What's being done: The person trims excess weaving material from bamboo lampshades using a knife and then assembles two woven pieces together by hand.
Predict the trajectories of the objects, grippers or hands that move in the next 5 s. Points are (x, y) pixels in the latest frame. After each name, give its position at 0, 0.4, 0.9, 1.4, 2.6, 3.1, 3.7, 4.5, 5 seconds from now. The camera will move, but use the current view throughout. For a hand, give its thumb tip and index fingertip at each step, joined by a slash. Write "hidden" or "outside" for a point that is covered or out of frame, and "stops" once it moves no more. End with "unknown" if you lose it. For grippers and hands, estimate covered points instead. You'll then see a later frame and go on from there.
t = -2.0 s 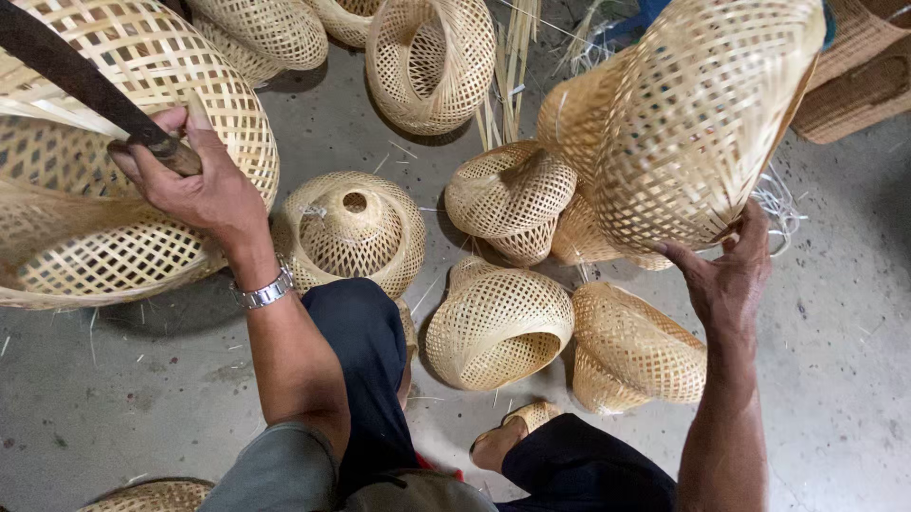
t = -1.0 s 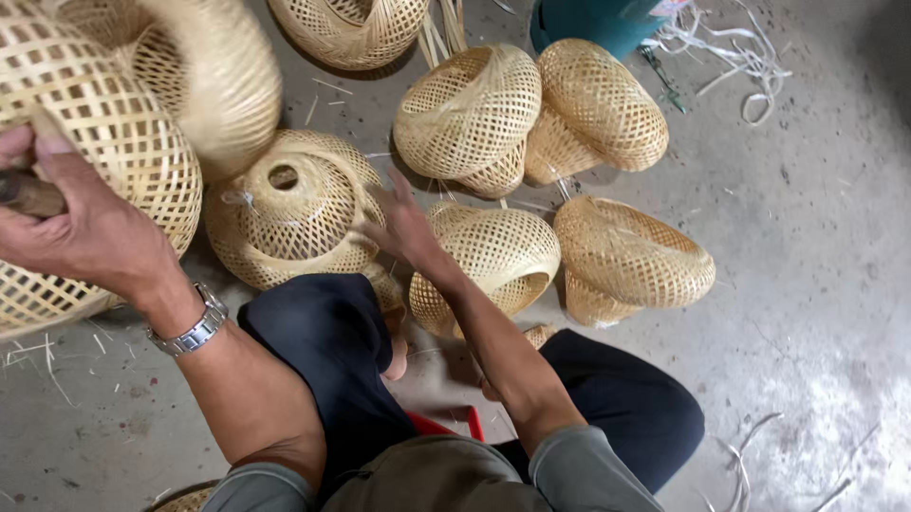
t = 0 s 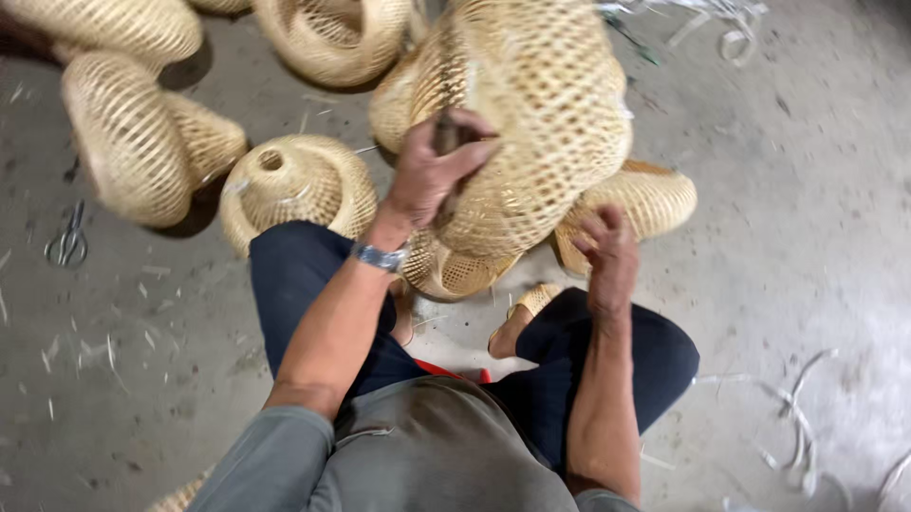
knife with wooden handle: (447, 125) (490, 138) (459, 135) (590, 199) (597, 272) (588, 283) (539, 281) (686, 267) (654, 265)
large woven bamboo lampshade: (520, 121) (574, 153) (585, 182) (510, 183) (506, 159) (508, 134) (524, 128) (496, 125) (487, 140)
left hand: (485, 148)/(485, 144) (525, 182)/(522, 165) (492, 206)/(493, 193) (554, 273)/(552, 239) (385, 99)/(423, 83) (387, 78)/(428, 67) (349, 110)/(404, 54) (314, 123)/(372, 73) (323, 153)/(361, 138)
right hand: (619, 229)/(611, 205) (630, 257)/(624, 231) (679, 286)/(699, 268) (574, 209)/(574, 219) (623, 236)/(600, 222) (598, 275)/(577, 233) (514, 285)/(568, 207) (680, 227)/(707, 193) (644, 219)/(644, 195)

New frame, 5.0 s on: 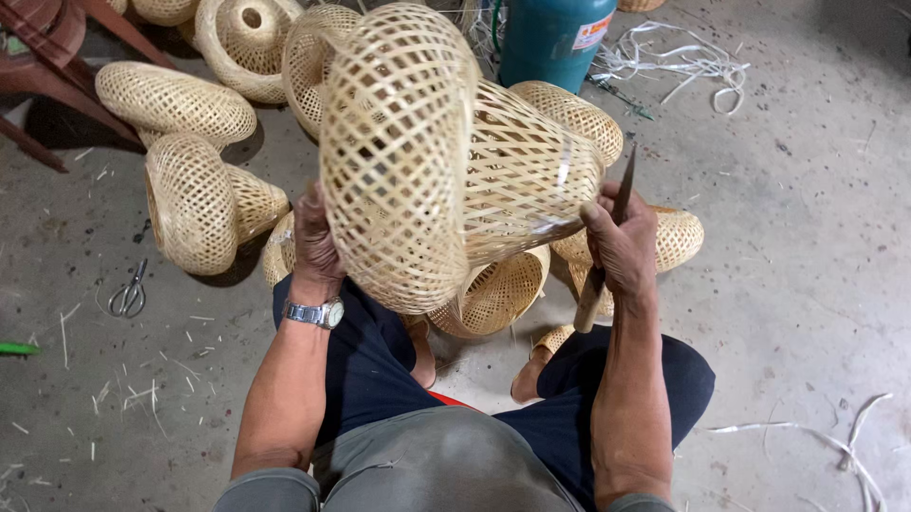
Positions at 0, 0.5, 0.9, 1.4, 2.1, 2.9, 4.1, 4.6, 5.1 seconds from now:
knife with wooden handle: (609, 239) (605, 256) (550, 337) (563, 340) (581, 344) (582, 342) (507, 286) (522, 289) (519, 279)
large woven bamboo lampshade: (444, 164) (507, 152) (619, 172) (607, 196) (529, 207) (542, 210) (522, 184) (521, 187) (512, 183)
left hand: (316, 196)/(345, 181) (319, 177)/(316, 139) (382, 226)/(402, 203) (446, 232)/(486, 221) (421, 247)/(422, 202) (431, 238)/(418, 195) (458, 259)/(391, 197) (461, 262)/(389, 198) (457, 260)/(382, 197)
right hand: (586, 201)/(588, 186) (629, 214)/(621, 205) (616, 239)/(600, 225) (597, 260)/(576, 242) (658, 270)/(625, 242) (666, 274)/(640, 241) (485, 273)/(498, 256) (493, 274)/(503, 262) (481, 272)/(497, 265)

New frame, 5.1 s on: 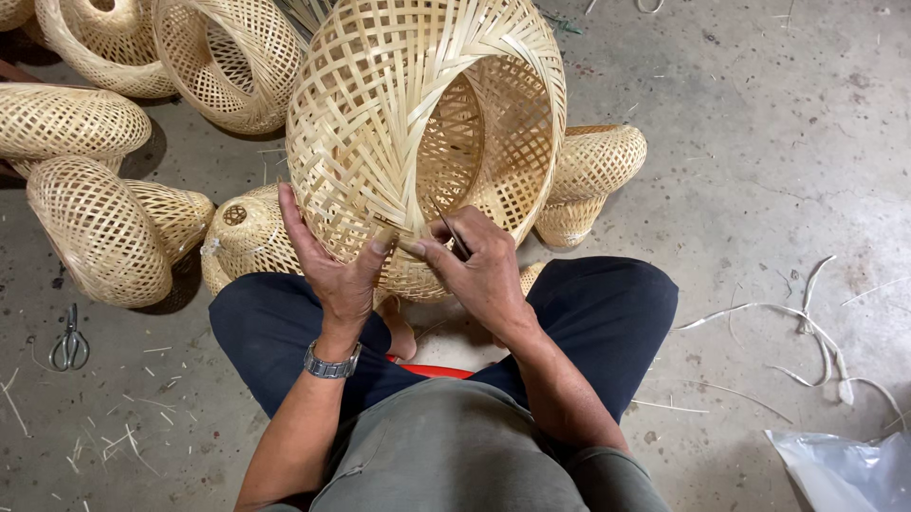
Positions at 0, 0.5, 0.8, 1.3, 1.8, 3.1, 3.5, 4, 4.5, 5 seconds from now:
knife with wooden handle: (460, 245) (457, 248) (442, 257) (533, 264) (511, 277) (494, 299) (472, 295) (505, 304) (515, 305) (485, 318)
large woven bamboo lampshade: (427, 139) (419, 140) (421, 142) (388, 139) (399, 143) (342, 75) (403, 82) (343, 143) (306, 228) (306, 243)
left hand: (387, 241)/(287, 188) (381, 239)/(283, 194) (365, 246)/(277, 190) (257, 246)/(256, 182) (246, 242)/(248, 177) (323, 94)/(348, 130) (337, 148)/(417, 124) (394, 134)/(407, 107) (410, 249)/(416, 222) (391, 264)/(402, 253)
right hand: (417, 246)/(434, 235) (415, 248)/(429, 234) (404, 255)/(416, 234) (604, 159)/(569, 138) (576, 170)/(538, 140) (503, 214)/(468, 228) (509, 198)/(468, 220) (519, 224)/(502, 233) (453, 300)/(460, 264) (423, 315)/(436, 283)

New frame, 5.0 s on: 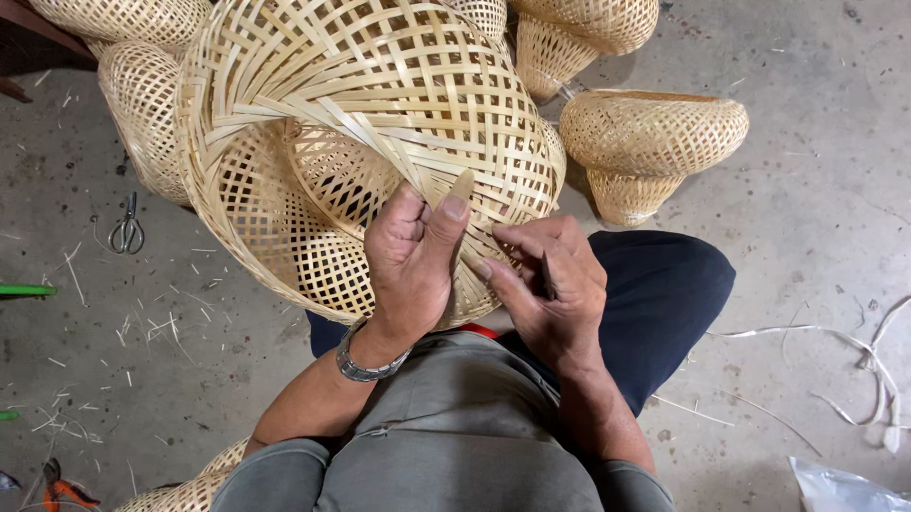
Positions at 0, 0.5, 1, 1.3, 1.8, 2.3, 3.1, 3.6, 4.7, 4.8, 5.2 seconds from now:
knife with wooden handle: (549, 282) (552, 280) (555, 251) (552, 251) (539, 281) (544, 280) (586, 247) (597, 244) (558, 302) (546, 309) (514, 326)
large woven bamboo lampshade: (370, 159) (375, 158) (361, 162) (356, 167) (344, 171) (348, 175) (349, 186) (352, 192) (354, 202) (355, 201) (348, 193)
left hand: (460, 200)/(472, 191) (464, 205)/(464, 214) (460, 204)/(469, 191) (462, 208)/(465, 207) (455, 209)/(451, 190) (446, 211)/(451, 188) (430, 212)/(442, 217) (428, 256)/(443, 191) (445, 265)/(448, 192) (447, 265)/(450, 195) (447, 262)/(442, 192)
right hand: (480, 264)/(502, 231) (485, 253)/(503, 230) (503, 233)/(506, 212) (498, 237)/(500, 214) (488, 265)/(484, 228) (501, 311)/(470, 231) (478, 322)/(462, 241) (506, 289)/(463, 244) (505, 313)/(468, 258) (501, 320)/(467, 258) (485, 326)/(469, 251)

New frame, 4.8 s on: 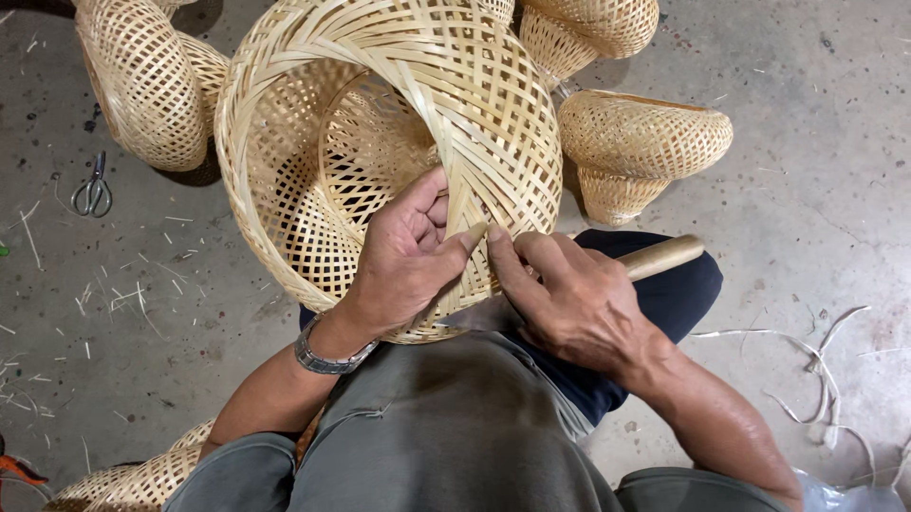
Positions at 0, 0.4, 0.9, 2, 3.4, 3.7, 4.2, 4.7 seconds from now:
knife with wooden handle: (569, 284) (535, 300) (538, 295) (552, 291) (560, 299) (553, 295) (551, 300) (562, 302)
large woven bamboo lampshade: (389, 164) (381, 154) (369, 152) (371, 151) (357, 160) (359, 163) (364, 167) (375, 168)
left hand: (476, 235)/(484, 166) (475, 232)/(475, 162) (470, 227)/(473, 160) (471, 234)/(464, 167) (460, 231)/(457, 194) (460, 237)/(462, 202) (459, 220)/(456, 184) (469, 212)/(468, 184)
right hand: (521, 295)/(497, 229) (503, 301)/(499, 223) (487, 269)/(493, 221) (495, 283)/(498, 232) (493, 280)/(511, 232) (487, 286)/(504, 235) (481, 291)/(498, 241) (493, 296)/(509, 240)

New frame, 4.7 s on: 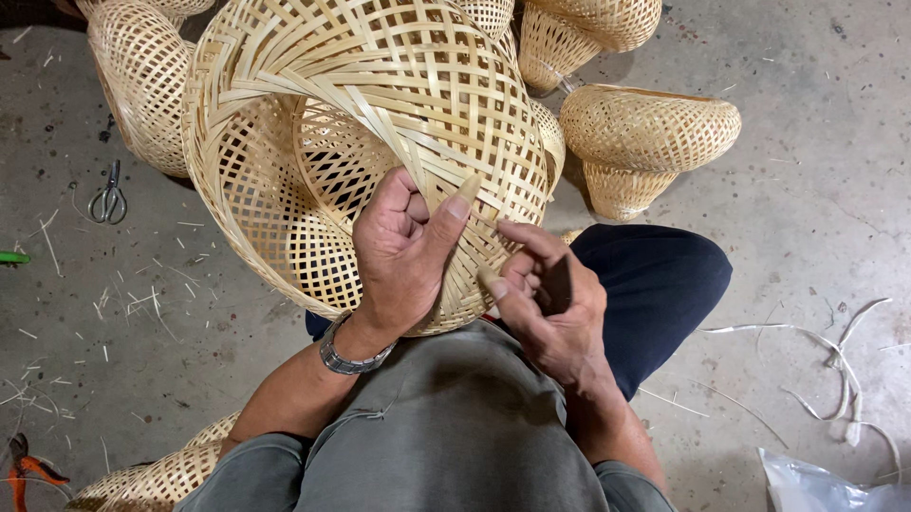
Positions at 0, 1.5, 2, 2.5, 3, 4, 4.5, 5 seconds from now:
knife with wooden handle: (558, 289) (525, 306) (529, 301) (531, 278) (513, 258) (511, 251) (560, 246) (533, 257)
large woven bamboo lampshade: (366, 159) (371, 159) (378, 141) (322, 115) (311, 126) (307, 120) (323, 120) (332, 131)
left hand: (460, 200)/(458, 172) (462, 192)/(466, 177) (467, 173)/(465, 138) (427, 183)/(430, 142) (400, 199)/(416, 184) (382, 199)/(405, 175) (433, 200)/(435, 185) (425, 197)/(431, 202)
right hand: (489, 285)/(503, 229) (479, 281)/(495, 228) (477, 271)/(500, 219) (471, 254)/(500, 197) (446, 254)/(465, 207) (441, 250)/(457, 202) (481, 237)/(500, 195) (466, 249)/(478, 209)

